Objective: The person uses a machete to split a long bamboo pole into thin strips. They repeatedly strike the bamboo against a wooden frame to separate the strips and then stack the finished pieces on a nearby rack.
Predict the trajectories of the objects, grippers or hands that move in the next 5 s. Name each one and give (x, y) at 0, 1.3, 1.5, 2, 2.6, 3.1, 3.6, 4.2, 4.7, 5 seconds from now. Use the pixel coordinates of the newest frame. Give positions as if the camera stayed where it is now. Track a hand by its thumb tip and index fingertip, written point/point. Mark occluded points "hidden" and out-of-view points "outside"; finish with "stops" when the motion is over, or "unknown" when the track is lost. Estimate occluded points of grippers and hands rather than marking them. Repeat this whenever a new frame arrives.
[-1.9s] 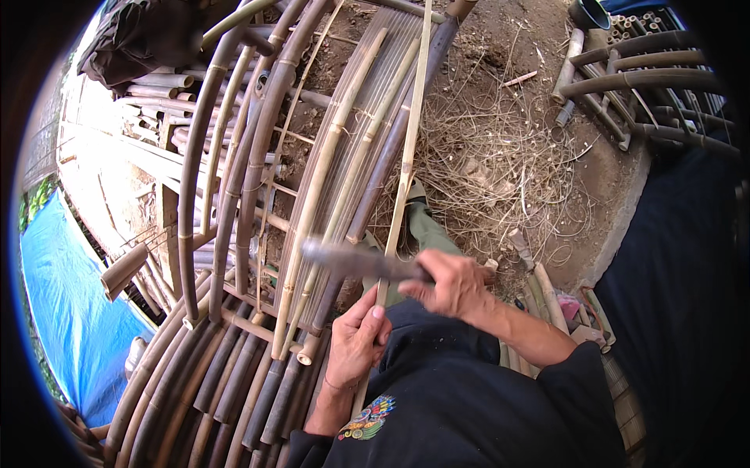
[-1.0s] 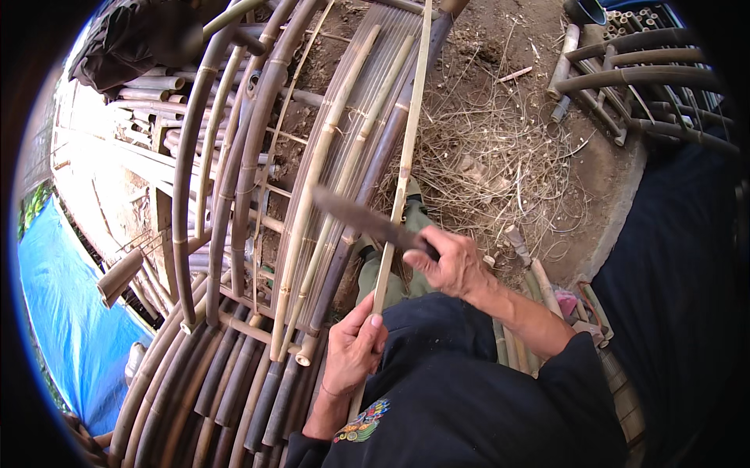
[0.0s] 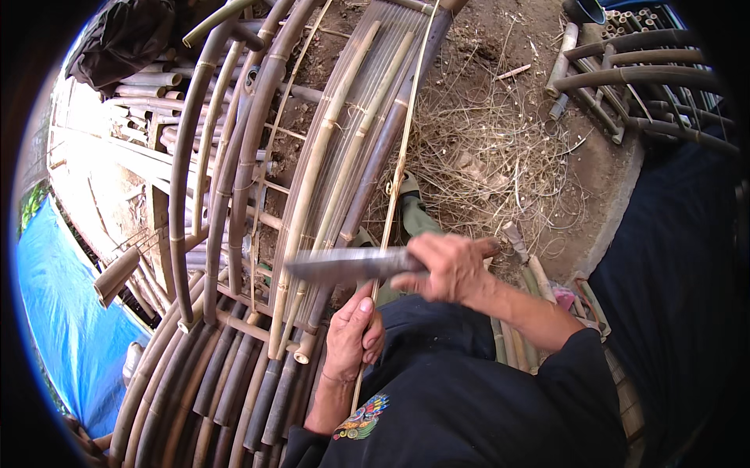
machete with wooden handle: (384, 261) (390, 230) (388, 239) (422, 198) (432, 172) (363, 116) (228, 242) (364, 286) (460, 337) (440, 351)
long thin bamboo strip: (394, 197) (396, 191) (394, 191) (390, 201) (399, 203) (339, 181) (119, 323) (83, 415) (352, 348) (360, 342)
left hand: (366, 300)/(380, 279) (368, 304)/(378, 281) (364, 298)/(380, 278) (365, 306)/(375, 285) (367, 315)/(376, 305) (300, 325)/(303, 306) (183, 427)/(152, 417) (123, 428)/(109, 410) (386, 410)/(369, 342) (392, 403)/(371, 350)
right hand: (396, 277)/(421, 250) (400, 237)/(424, 212) (399, 264)/(421, 231) (445, 226)/(419, 228) (413, 199)/(416, 205) (386, 154)/(394, 101) (259, 277)/(285, 257) (349, 333)/(370, 264) (455, 367)/(490, 332) (438, 376)/(472, 341)

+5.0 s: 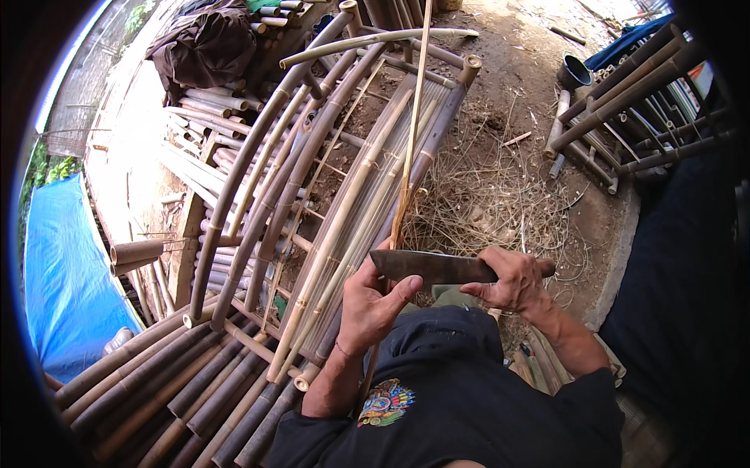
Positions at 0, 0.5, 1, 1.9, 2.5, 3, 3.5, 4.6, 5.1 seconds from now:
machete with wooden handle: (459, 269) (446, 265) (474, 238) (453, 264) (469, 233) (458, 270) (459, 272) (460, 261) (467, 241)
long thin bamboo strip: (400, 211) (382, 217) (364, 218) (382, 222) (374, 221) (385, 227) (384, 227) (391, 219) (382, 219)
left hand: (421, 280)/(403, 241) (403, 267)/(398, 257) (387, 271)/(381, 256) (412, 279)/(397, 261) (414, 287)/(386, 239) (421, 289)/(391, 235) (422, 285)/(403, 250) (421, 273)/(388, 289) (381, 260)/(396, 248)
right hand: (460, 292)/(486, 264) (446, 289)/(476, 266) (479, 260)/(471, 273) (451, 288)/(482, 262) (471, 268)/(492, 253) (457, 293)/(488, 266) (459, 293)/(488, 268) (455, 284)/(485, 262) (474, 276)/(484, 260)

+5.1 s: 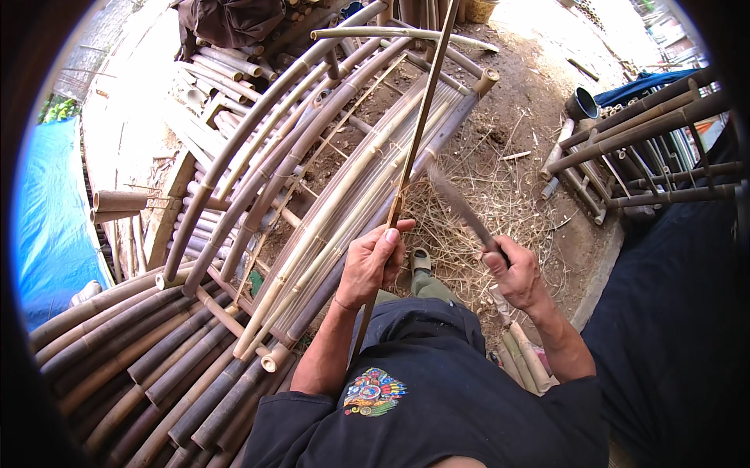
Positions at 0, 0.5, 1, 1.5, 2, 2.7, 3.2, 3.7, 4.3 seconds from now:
machete with wooden handle: (478, 228) (464, 253) (504, 199) (534, 184) (491, 228) (492, 227) (472, 235) (391, 172) (386, 100)
long thin bamboo strip: (401, 193) (410, 203) (432, 210) (445, 205) (463, 197) (456, 204) (222, 280) (310, 231) (312, 155)
left hand: (395, 233)/(408, 225) (416, 248)/(418, 237) (420, 242)/(436, 241) (437, 247)/(437, 237) (454, 242)/(452, 228) (447, 254)/(448, 236) (184, 252)/(211, 254) (180, 350)/(184, 330) (210, 239)/(212, 232)
right hand: (485, 261)/(489, 251) (459, 275)/(483, 250) (484, 220)/(477, 191) (513, 189)/(504, 186) (501, 245)/(493, 236) (504, 245)/(497, 242) (455, 246)/(454, 248) (372, 164)/(371, 175) (372, 99)/(376, 106)

